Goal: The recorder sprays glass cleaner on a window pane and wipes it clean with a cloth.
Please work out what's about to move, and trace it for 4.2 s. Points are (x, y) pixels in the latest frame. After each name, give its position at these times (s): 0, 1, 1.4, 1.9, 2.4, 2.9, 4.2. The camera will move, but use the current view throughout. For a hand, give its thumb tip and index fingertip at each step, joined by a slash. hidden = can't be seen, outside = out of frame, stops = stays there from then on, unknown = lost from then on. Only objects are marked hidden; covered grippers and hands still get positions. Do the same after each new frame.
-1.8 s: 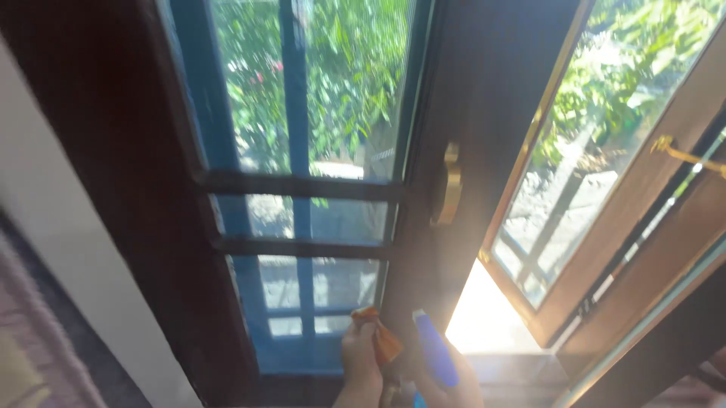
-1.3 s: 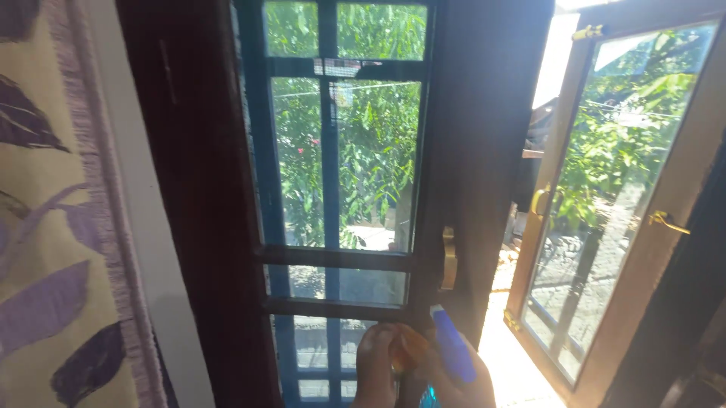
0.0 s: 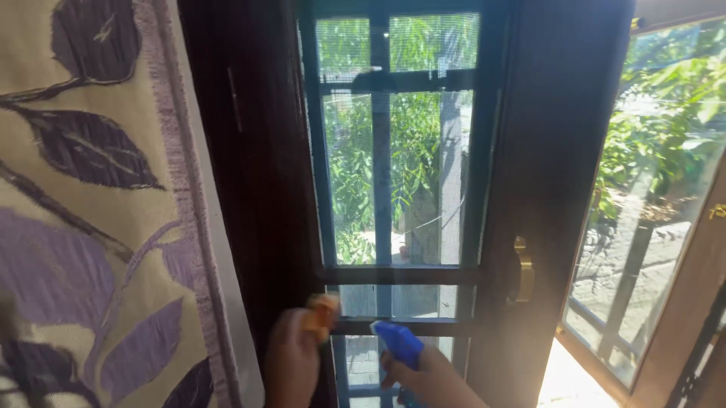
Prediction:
orange checked cloth: (320, 316) (460, 326) (451, 318) (367, 314) (443, 323) (299, 245) (395, 257)
blue spray bottle: (405, 374) (543, 406) (529, 395) (496, 378) (499, 341) (416, 318) (508, 318)
left hand: (311, 334)/(314, 315) (466, 344)/(472, 325) (459, 344)/(464, 320) (399, 340)/(385, 311) (429, 320)/(439, 314) (285, 266)/(282, 248) (418, 284)/(409, 252)
right hand: (388, 365)/(387, 363) (521, 372)/(521, 369) (503, 358)/(505, 352) (469, 337)/(474, 344) (478, 320)/(484, 320) (394, 299)/(398, 306) (483, 278)/(481, 278)

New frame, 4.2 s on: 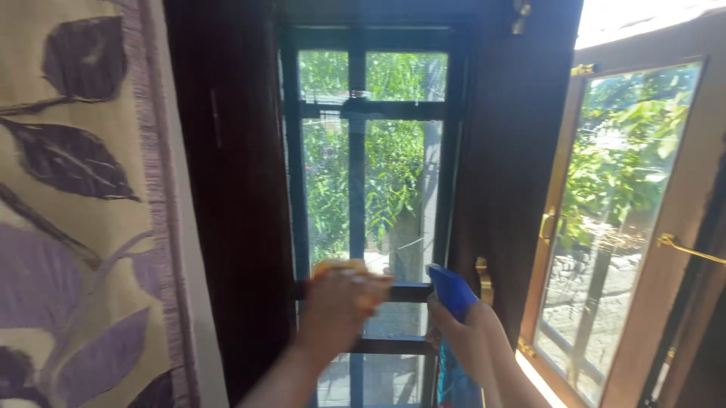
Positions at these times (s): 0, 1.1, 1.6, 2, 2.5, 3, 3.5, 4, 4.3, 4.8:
orange checked cloth: (349, 280) (407, 273) (314, 270) (302, 295) (378, 296) (365, 295) (332, 344) outside outside outside
blue spray bottle: (453, 346) (489, 349) (446, 344) (438, 344) (462, 339) (456, 341) (451, 354) (436, 377) outside outside
left hand: (371, 308)/(364, 276) (432, 306)/(435, 279) (341, 302)/(334, 280) (296, 308)/(299, 273) (394, 321)/(395, 285) (378, 327)/(391, 284) (324, 323)/(333, 313) outside/(447, 340) outside/(460, 391) outside
right hand: (430, 305)/(430, 305) (466, 308)/(466, 269) (423, 298)/(420, 277) (415, 299)/(421, 312) (441, 297)/(441, 301) (433, 293)/(435, 303) (427, 305)/(425, 299) (423, 340)/(417, 317) (437, 381)/(433, 358) outside

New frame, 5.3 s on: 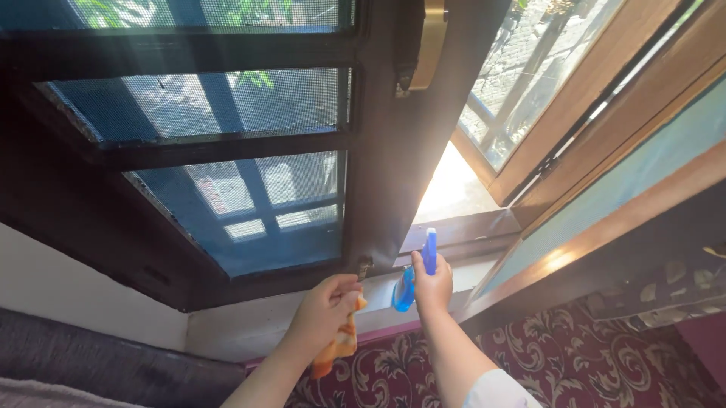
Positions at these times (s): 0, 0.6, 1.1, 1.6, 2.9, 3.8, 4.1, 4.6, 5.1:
orange checked cloth: (340, 338) (350, 325) (376, 311) (307, 134) outside outside outside outside outside
blue spray bottle: (410, 283) (405, 274) (425, 272) stops
left hand: (354, 296)/(357, 282) (362, 284)/(365, 272) (372, 263)/(376, 253) (170, 179)/(139, 127) (33, 81)/outside (50, 82)/outside (179, 153)/(181, 127) (189, 161)/(187, 142) (196, 169)/(185, 137)
right hand: (414, 253)/(420, 259) (407, 252)/(416, 256) (386, 271)/(367, 289) (314, 147)/(296, 108) outside (285, 68)/(247, 33) (288, 29)/(272, 8) (245, 45)/(231, 7) outside

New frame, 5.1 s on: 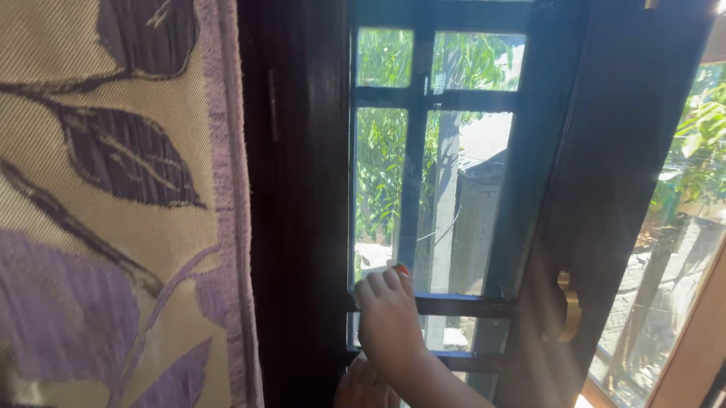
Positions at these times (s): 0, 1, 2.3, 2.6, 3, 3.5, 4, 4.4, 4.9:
orange checked cloth: (391, 272) (391, 341) (435, 341) (406, 344) (375, 346) (344, 348) (323, 348) (342, 358) (345, 373)
left hand: (396, 379)/(392, 353) outside outside/(392, 398) (321, 391)/(314, 374) (297, 388)/(285, 372) (287, 369)/(273, 352) (309, 357)/(298, 334) (306, 340)/(308, 346) (312, 346)/(304, 338)
right hand: (369, 306)/(362, 296) (381, 384)/(369, 369) (410, 367)/(403, 356) (344, 362)/(331, 355) (293, 283)/(290, 232) (327, 377)/(299, 359) (327, 335)/(321, 335) (345, 332)/(336, 339) (341, 345)/(341, 345)

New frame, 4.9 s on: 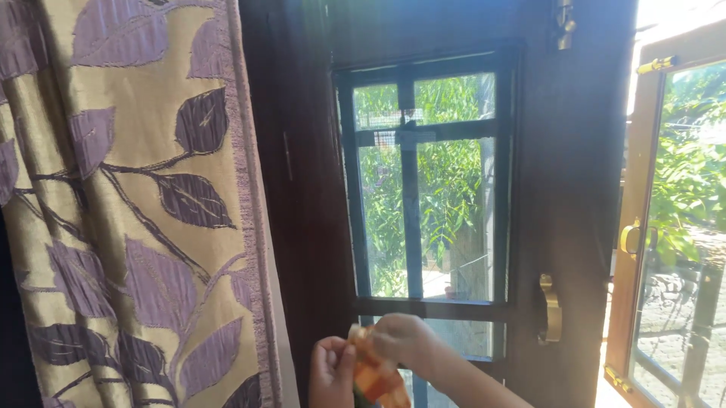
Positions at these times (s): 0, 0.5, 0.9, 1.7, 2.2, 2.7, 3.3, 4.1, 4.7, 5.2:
orange checked cloth: (377, 372) (367, 348) (383, 328) (316, 175) (301, 288) (299, 266) (318, 266) outside (366, 315) (464, 328)
left hand: (351, 348)/(345, 342) (344, 344)/(344, 339) (343, 343)/(338, 334) (280, 299)/(277, 287) (273, 306)/(277, 293) (263, 321)/(265, 308) (273, 325)/(277, 315) (298, 385)/(315, 388) (321, 357)/(336, 365) (403, 350)/(420, 356)
right hand: (366, 341)/(370, 344) (377, 329)/(375, 336) (391, 273)/(375, 288) (297, 199)/(299, 164) (315, 306)/(294, 275) (294, 297)/(279, 265) (311, 293)/(303, 258) outside/(334, 405) (373, 350)/(362, 318) (467, 356)/(458, 329)

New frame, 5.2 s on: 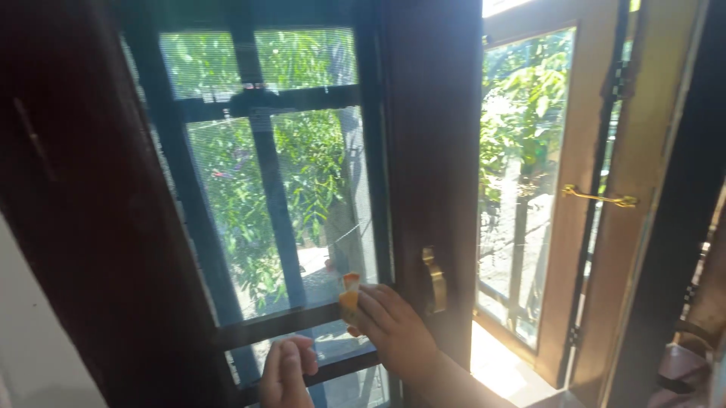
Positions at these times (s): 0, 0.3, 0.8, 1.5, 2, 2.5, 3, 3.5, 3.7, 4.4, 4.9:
orange checked cloth: (351, 304) (385, 306) (464, 330) (611, 369) outside outside (435, 305) (420, 277) (399, 283) (402, 293) (400, 296)
dark wooden mesh window shutter: (289, 261) (289, 261) (289, 261) (390, 296) outside outside outside stops
wooden window shutter with glass pane: hidden hidden hidden hidden (430, 344) (430, 344) (430, 344) (430, 344) (430, 344) (304, 237) (323, 245)
left hand: (285, 348)/(306, 347) (338, 330)/(355, 331) (432, 277)/(417, 259) (527, 363)/(534, 379) outside unknown
right hand: (357, 333)/(345, 307) (389, 330)/(384, 298) (462, 319)/(452, 311) (635, 343)/(603, 330) outside outside (453, 276)/(431, 271) (429, 252)/(414, 257) (409, 262)/(396, 259) (404, 264)/(395, 272) (405, 269)/(398, 280)

